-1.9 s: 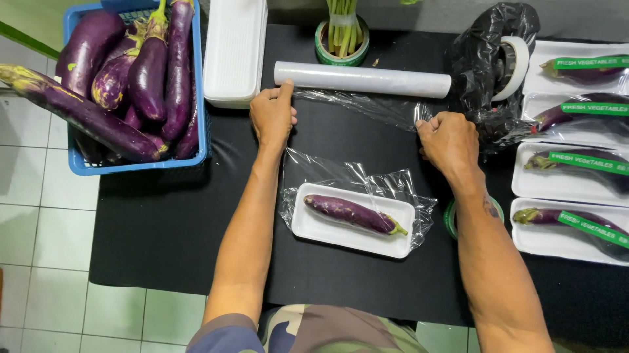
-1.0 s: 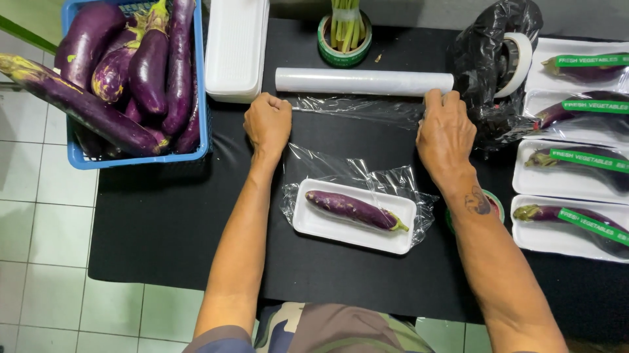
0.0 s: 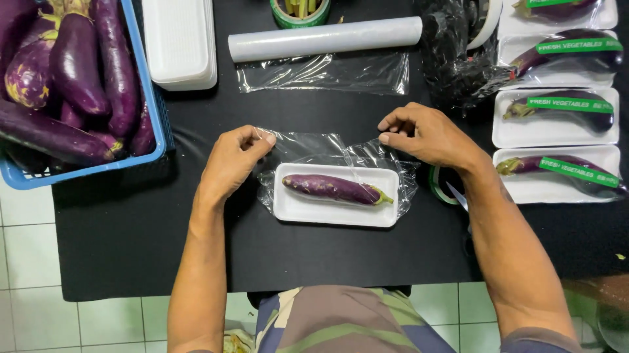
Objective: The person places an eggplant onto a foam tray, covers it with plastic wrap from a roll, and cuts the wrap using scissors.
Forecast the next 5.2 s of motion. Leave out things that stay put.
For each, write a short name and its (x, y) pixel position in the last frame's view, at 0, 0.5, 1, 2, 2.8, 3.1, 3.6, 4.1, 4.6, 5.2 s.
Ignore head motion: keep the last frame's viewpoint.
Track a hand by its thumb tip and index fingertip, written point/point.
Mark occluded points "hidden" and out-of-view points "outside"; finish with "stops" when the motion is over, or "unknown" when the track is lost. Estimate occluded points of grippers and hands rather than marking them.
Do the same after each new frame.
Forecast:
white foam tray: (335, 195) (335, 195) (335, 195) (335, 195) (329, 146) stops
slender purple eggplant: (335, 189) (335, 189) (335, 189) (335, 189) (326, 134) (331, 141) stops
clear plastic wrap sheet: (337, 169) (341, 227) (339, 230) (332, 230) (325, 190) (325, 187) (327, 188) (327, 185) (330, 187) (327, 182)
left hand: (272, 142)/(270, 146) (256, 267)/(259, 275) (244, 302)/(259, 311) (254, 182)/(258, 170) (241, 124)/(247, 116) (254, 126)/(256, 114) (249, 120)/(253, 116) (246, 119)/(249, 115) (347, 110)/(344, 96) (394, 103)/(393, 110)
right hand: (386, 139)/(383, 131) (449, 272)/(449, 268) (405, 302)/(412, 305) (374, 169)/(371, 167) (369, 116)/(366, 113) (371, 120)/(368, 108) (406, 112)/(401, 104) (424, 162)/(433, 133) (413, 208)/(418, 207) (410, 249)/(413, 265)

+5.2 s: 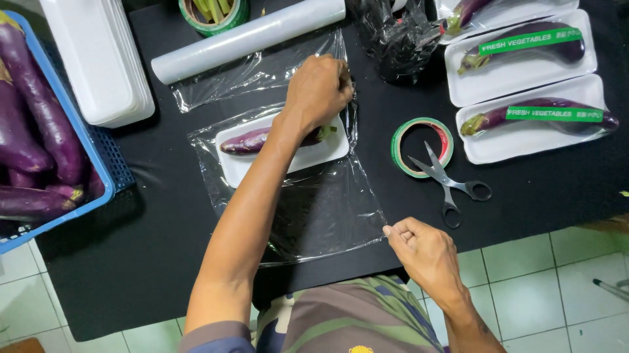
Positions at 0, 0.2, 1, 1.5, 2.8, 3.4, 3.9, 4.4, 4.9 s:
slender purple eggplant: (265, 141) (265, 141) (265, 141) (275, 140) (280, 138) (280, 138) (281, 146) (278, 144) (283, 146)
clear plastic wrap sheet: (293, 178) (293, 179) (300, 183) (300, 183) (291, 187) (293, 189) (291, 194) stops
left hand: (341, 82)/(342, 90) (337, 83)/(339, 90) (178, 163)/(186, 153) (227, 175)/(223, 174) (216, 133)/(217, 117) (214, 130)/(221, 137) (219, 144)/(220, 146) (208, 126)/(219, 121) (268, 128)/(263, 130)
right hand: (387, 230)/(394, 245) (390, 237)/(396, 250) (379, 183)/(376, 176) (347, 144)/(347, 147) (322, 110)/(315, 98) (325, 101)/(335, 108) (332, 124)/(331, 121) (317, 97)/(309, 96) (280, 123)/(281, 125)

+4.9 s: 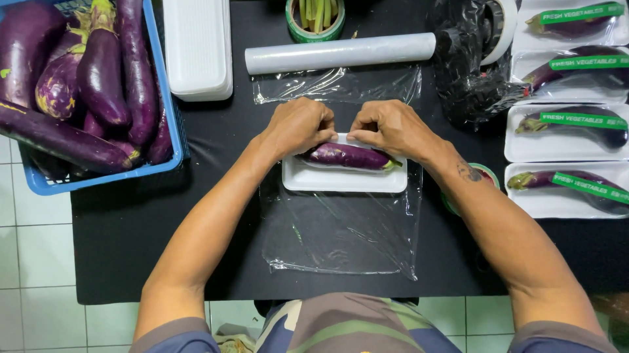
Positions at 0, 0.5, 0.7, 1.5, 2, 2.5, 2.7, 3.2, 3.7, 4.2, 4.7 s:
clear plastic wrap sheet: (341, 205) (340, 205) (340, 205) (341, 203) (342, 203) (341, 201) (342, 205) (343, 162) (342, 139) stops
left hand: (334, 137)/(328, 138) (313, 141)/(308, 136) (305, 141)/(302, 138) (263, 150)/(270, 139) (276, 270)/(277, 260) (267, 262)/(268, 264) (266, 266)/(264, 266) (260, 144)/(260, 150) (258, 107)/(263, 111) (295, 127)/(282, 116) (309, 108)/(309, 93)
right hand: (351, 135)/(351, 137) (379, 141)/(382, 138) (393, 143)/(393, 140) (426, 137)/(419, 132) (413, 273)/(416, 262) (393, 274)/(393, 270) (401, 279)/(402, 276) (417, 134)/(417, 140) (388, 121)/(396, 127) (384, 120)/(385, 122) (388, 118)/(387, 122)

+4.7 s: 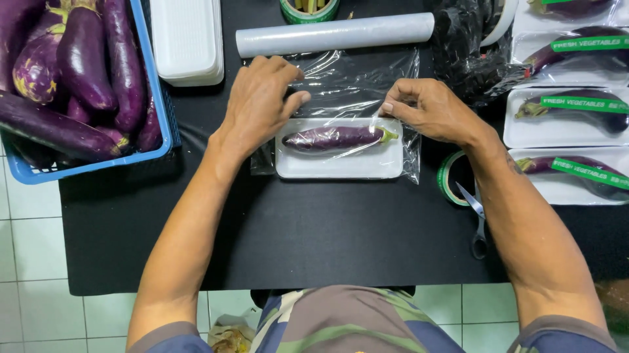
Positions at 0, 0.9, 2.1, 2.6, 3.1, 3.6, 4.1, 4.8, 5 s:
white foam tray: (339, 149) (339, 149) (343, 186) (340, 186) (339, 182) (348, 163) (348, 173) stops
slender purple eggplant: (337, 138) (337, 138) (343, 174) (337, 176) (337, 174) (353, 176) hidden hidden hidden
clear plastic wrap sheet: (336, 128) (337, 135) (344, 188) (338, 176) (337, 172) (346, 170) (348, 177) stops
left hand: (302, 94)/(302, 79) (325, 107)/(313, 113) (320, 189)/(296, 197) (300, 144)/(292, 147) (301, 142)/(295, 147) (311, 179)/(303, 176) (311, 194)/(299, 194) (311, 193)/(296, 197) (309, 181)/(296, 188)
right hand: (385, 104)/(383, 108) (376, 118)/(375, 119) (397, 199)/(404, 194) (376, 143)/(384, 147) (375, 139)/(385, 145) (405, 183)/(405, 177) (401, 197)/(405, 193) (397, 196)/(402, 195) (396, 191)/(398, 193)

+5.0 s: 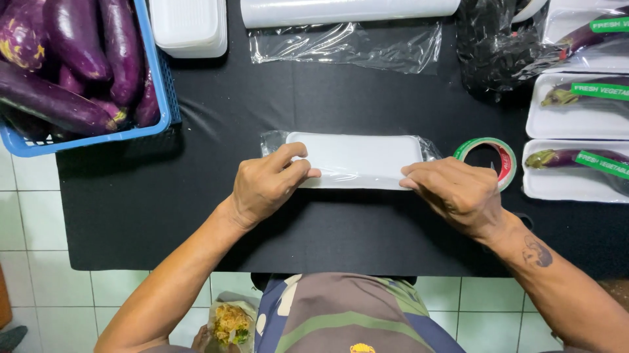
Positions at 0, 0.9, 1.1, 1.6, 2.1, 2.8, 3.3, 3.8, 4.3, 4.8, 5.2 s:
white foam tray: (354, 161) (355, 157) (356, 155) (355, 155) (354, 154) (353, 156) (353, 157) (354, 158) (405, 193) (374, 194) (370, 194)
slender purple eggplant: hidden hidden hidden hidden hidden hidden hidden hidden (382, 200) (353, 203) (347, 204)
clear plastic wrap sheet: (352, 163) (355, 159) (352, 156) (353, 157) (350, 155) (351, 157) (353, 157) (353, 159) (409, 182) (377, 188) (373, 188)
left hand: (314, 165)/(299, 172) (313, 131)/(298, 124) (363, 174)/(356, 151) (360, 162)/(348, 159) (388, 165)/(379, 135) (383, 152)/(384, 136) (382, 150)/(385, 135) (370, 196)/(412, 135) (413, 167)/(447, 140) (360, 167)/(413, 177) (351, 165)/(407, 181)
right hand: (407, 179)/(408, 182) (401, 172)/(408, 183) (400, 173)/(409, 183) (400, 170)/(409, 184) (399, 165)/(410, 180) (399, 150)/(425, 152) (438, 146)/(429, 155) (467, 164)/(456, 156) (534, 146)/(531, 137) (455, 159)/(460, 140) (456, 137)/(450, 128)

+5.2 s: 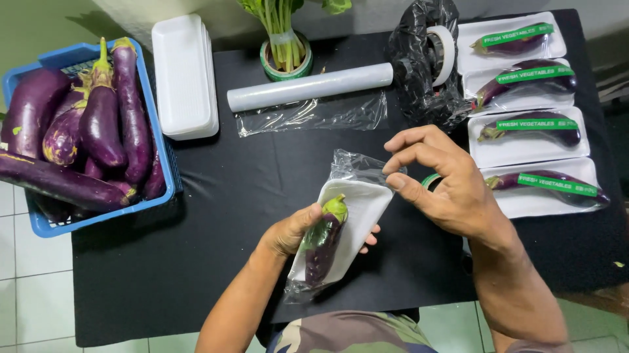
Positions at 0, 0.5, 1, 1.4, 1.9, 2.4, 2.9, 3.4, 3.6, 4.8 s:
white foam tray: (341, 231) (345, 234) (345, 238) (355, 250) (359, 247) (362, 246) (351, 235) (349, 230) (340, 219) (319, 214)
slender purple eggplant: (323, 242) (332, 243) (331, 249) (339, 260) (340, 257) (342, 256) (335, 244) (334, 238) (329, 230) (311, 226)
clear plastic wrap sheet: (340, 226) (344, 230) (343, 240) (353, 246) (356, 245) (360, 243) (349, 238) (345, 235) (338, 225) (325, 219)
left hand: (319, 209)/(373, 217) (333, 208)/(379, 218) (334, 206)/(377, 228) (346, 222)/(375, 250) (344, 227)/(387, 249) (348, 244)/(391, 249) (347, 214)/(379, 219) (338, 204)/(380, 196) (317, 186)/(355, 154) (294, 195)/(289, 197)
right hand: (390, 177)/(387, 171) (363, 178)/(367, 177) (370, 183)/(368, 192) (375, 166)/(373, 179) (363, 172)/(367, 186) (365, 181)/(370, 197) (351, 180)/(358, 197) (358, 157)/(345, 170) (390, 164)/(363, 168) (327, 150)/(327, 168)

